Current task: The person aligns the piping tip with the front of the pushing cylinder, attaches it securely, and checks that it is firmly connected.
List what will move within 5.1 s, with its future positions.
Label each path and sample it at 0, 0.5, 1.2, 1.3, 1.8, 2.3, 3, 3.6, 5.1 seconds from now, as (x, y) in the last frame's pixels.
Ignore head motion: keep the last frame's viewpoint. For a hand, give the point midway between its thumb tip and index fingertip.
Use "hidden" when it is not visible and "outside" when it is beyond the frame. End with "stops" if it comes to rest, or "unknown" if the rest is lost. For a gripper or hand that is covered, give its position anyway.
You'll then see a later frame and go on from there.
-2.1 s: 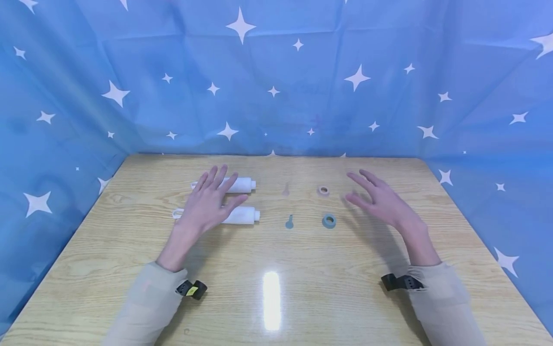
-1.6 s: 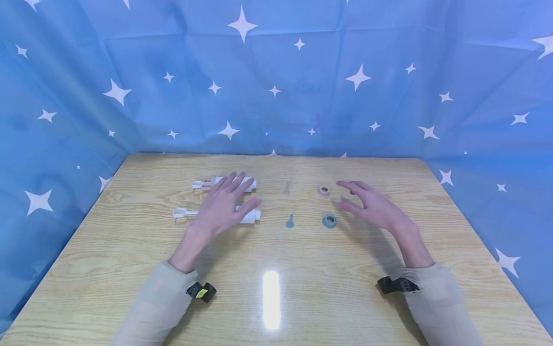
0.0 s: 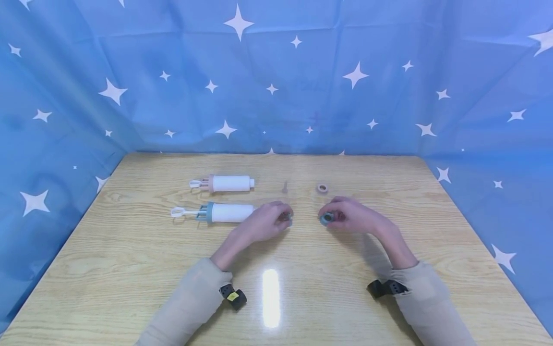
blue piping tip: (289, 221) (289, 221) (291, 211) (291, 210) (289, 210) (288, 209) (294, 208) (296, 211) (311, 207)
blue coupler ring: (327, 218) (325, 217) (323, 206) (322, 205) (320, 202) (318, 201) (311, 205) (308, 208) (304, 207)
right hand: (331, 222) (333, 217) (330, 207) (329, 206) (328, 203) (326, 202) (320, 208) (316, 211) (313, 210)

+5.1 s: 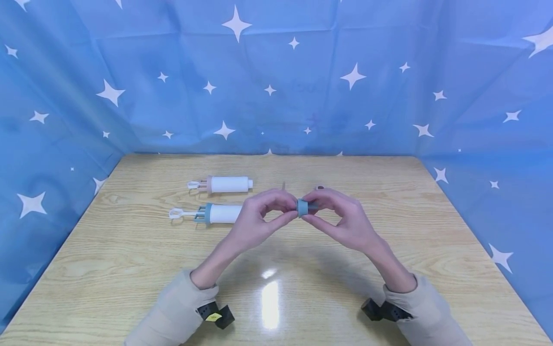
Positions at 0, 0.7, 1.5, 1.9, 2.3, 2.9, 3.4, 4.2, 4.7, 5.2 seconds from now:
white piping cylinder with blue cap: (225, 213) (225, 213) (225, 213) (225, 213) (225, 213) (226, 214) (227, 210) (231, 205) (239, 201) (251, 206)
left hand: (304, 213) (306, 216) (296, 206) (284, 201) (265, 200) (250, 209) (241, 211) (243, 208) (254, 202) (269, 211)
right hand: (311, 210) (310, 211) (314, 207) (314, 207) (314, 205) (313, 206) (314, 206) (317, 204) (319, 202) (314, 207)

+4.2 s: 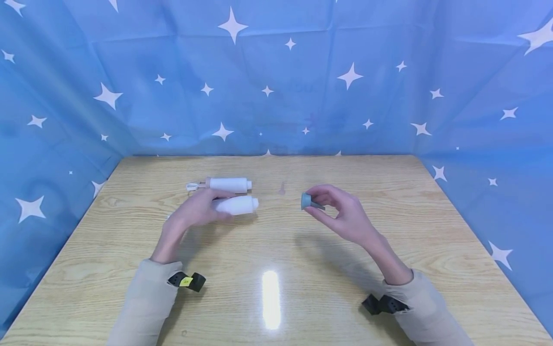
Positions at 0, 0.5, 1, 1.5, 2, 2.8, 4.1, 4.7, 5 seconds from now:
blue coupler ring: (306, 201) (308, 199) (304, 204) (299, 210) (300, 210) stops
white piping cylinder with blue cap: (229, 207) (237, 202) (249, 207) (256, 210) (260, 211) stops
left hand: (241, 209) (252, 203) (267, 211) (273, 213) (277, 213) (279, 212) stops
right hand: (315, 204) (317, 202) (312, 207) (307, 213) (308, 213) (311, 207) stops

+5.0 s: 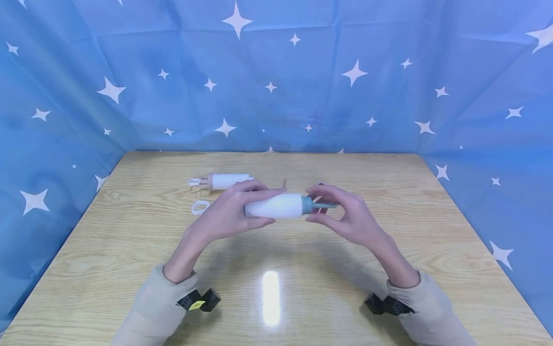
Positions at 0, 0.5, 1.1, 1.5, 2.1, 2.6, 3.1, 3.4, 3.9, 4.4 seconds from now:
blue piping tip: (322, 206) (325, 209) (323, 205) (322, 205) (322, 207) (323, 202) (321, 203) (318, 210) (312, 215) (313, 220)
blue coupler ring: (307, 205) (309, 209) (307, 206) (308, 205) (310, 207) (312, 201) (309, 203) (308, 209) (302, 214) (303, 220)
white piping cylinder with blue cap: (267, 206) (269, 208) (268, 206) (268, 207) (271, 209) (273, 206) (273, 206) (273, 210) (270, 213) (272, 219)
left hand: (284, 208) (286, 209) (285, 208) (285, 209) (286, 211) (285, 208) (275, 214) (274, 215) (270, 217) (272, 221)
right hand: (315, 207) (317, 208) (314, 210) (315, 208) (316, 210) (318, 204) (316, 207) (314, 212) (321, 217) (323, 221)

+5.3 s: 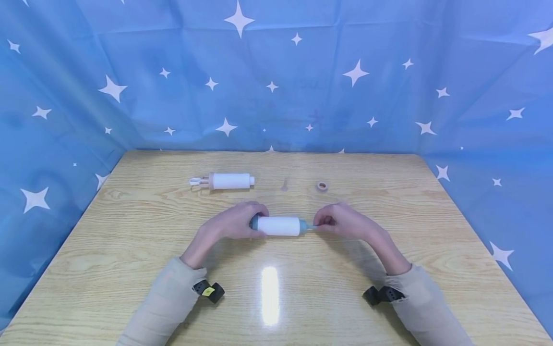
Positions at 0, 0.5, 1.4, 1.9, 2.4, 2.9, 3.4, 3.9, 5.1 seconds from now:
left hand: (274, 228) (278, 223) (275, 203) (278, 194) (285, 189) (290, 183) (296, 180) (294, 186) (296, 181)
right hand: (323, 229) (322, 229) (335, 205) (336, 190) (328, 185) (325, 186) (325, 191) (326, 193) (322, 184)

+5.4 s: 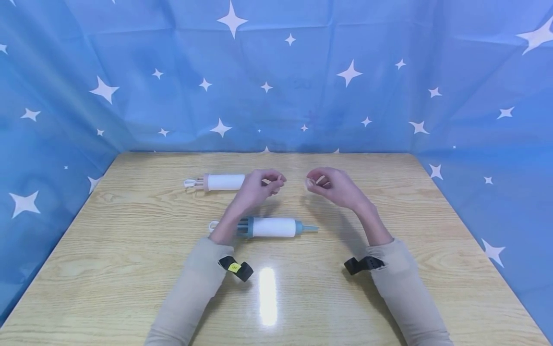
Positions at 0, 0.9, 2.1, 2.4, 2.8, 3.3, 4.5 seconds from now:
pink piping tip: (282, 182) (277, 189) (279, 194) (281, 195) (288, 194) (294, 195) (295, 200)
pink coupler ring: (308, 184) (294, 183) (288, 192) (287, 193) (288, 191) (285, 196) (283, 200)
left hand: (291, 182) (283, 193) (288, 197) (287, 197) (288, 194) (287, 195) (286, 198)
right hand: (314, 183) (301, 187) (297, 195) (296, 196) (297, 195) (294, 199) (291, 204)

